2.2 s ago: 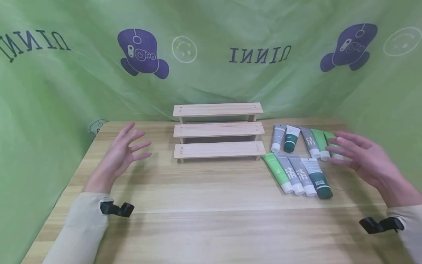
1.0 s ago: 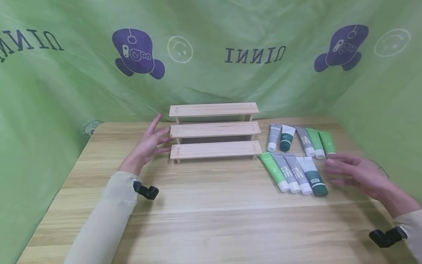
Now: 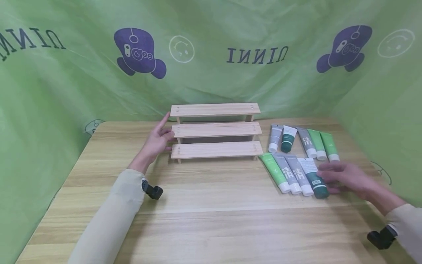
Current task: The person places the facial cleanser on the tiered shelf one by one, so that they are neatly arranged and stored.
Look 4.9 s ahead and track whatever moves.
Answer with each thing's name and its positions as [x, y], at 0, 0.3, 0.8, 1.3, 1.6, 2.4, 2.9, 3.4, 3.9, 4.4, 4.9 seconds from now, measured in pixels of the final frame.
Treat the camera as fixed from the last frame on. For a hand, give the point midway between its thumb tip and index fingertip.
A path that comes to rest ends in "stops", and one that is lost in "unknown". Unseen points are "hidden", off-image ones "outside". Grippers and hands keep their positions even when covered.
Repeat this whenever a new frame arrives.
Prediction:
white and dark green cleanser tube: [314, 177] [314, 177] [314, 178] [314, 178] [314, 179] [319, 176] [313, 162] [288, 149] [268, 132] [243, 116] [221, 103]
right hand: [321, 172] [319, 172] [318, 174] [316, 174] [317, 176] [327, 171] [319, 158] [293, 147] [271, 130] [246, 113] [224, 100]

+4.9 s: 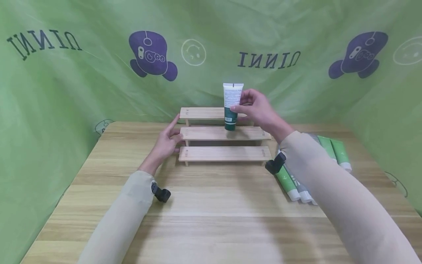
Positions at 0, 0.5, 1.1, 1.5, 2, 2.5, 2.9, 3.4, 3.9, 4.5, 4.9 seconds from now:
white and dark green cleanser tube: [231, 106] [218, 100] [207, 95] [201, 93] [198, 94] stops
right hand: [234, 103] [221, 97] [210, 92] [204, 89] [200, 90] [200, 92] [200, 93] [200, 93] [208, 94] [235, 107] [261, 126]

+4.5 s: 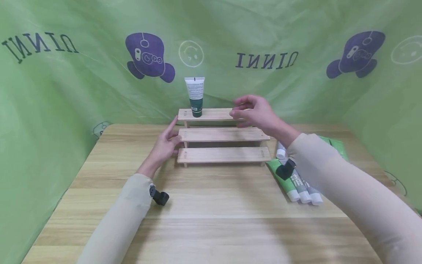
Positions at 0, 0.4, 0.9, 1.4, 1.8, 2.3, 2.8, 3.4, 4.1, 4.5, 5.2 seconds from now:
right hand: [233, 108] [259, 126] [294, 150] [321, 169] [320, 174] [315, 175] [312, 175] [309, 176] [309, 177] [309, 178] [314, 179]

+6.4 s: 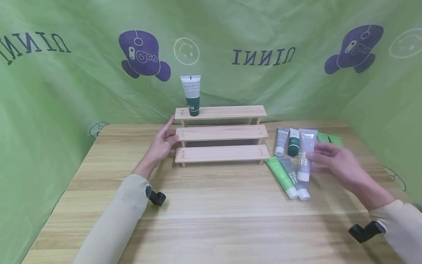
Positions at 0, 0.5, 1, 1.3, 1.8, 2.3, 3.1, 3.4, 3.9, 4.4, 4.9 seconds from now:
gray cleanser tube with white cap: [306, 155] [293, 145] [281, 134] [274, 128] [262, 118] [246, 109] [231, 95] [228, 94] [223, 92] stops
right hand: [312, 149] [298, 141] [286, 130] [278, 126] [265, 115] [248, 105] [233, 92] [230, 90] [225, 88] stops

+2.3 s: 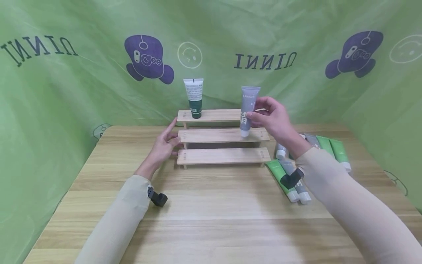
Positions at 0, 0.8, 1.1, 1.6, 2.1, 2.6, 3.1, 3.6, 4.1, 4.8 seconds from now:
gray cleanser tube with white cap: [248, 111] [233, 98] [230, 96] [225, 95] stops
right hand: [250, 108] [235, 95] [232, 93] [227, 91] [225, 92] [225, 93] [228, 92] [243, 100] [265, 122] [297, 155]

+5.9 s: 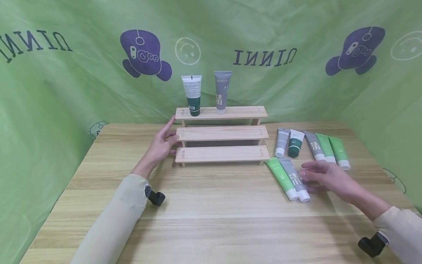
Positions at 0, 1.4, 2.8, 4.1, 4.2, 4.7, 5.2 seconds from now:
gray cleanser tube with white cap: [295, 180] [295, 180] [293, 180] [297, 183] [297, 182] [298, 175] [297, 158]
right hand: [304, 171] [296, 173] [295, 174] [298, 177] [299, 176] [300, 170] [300, 155]

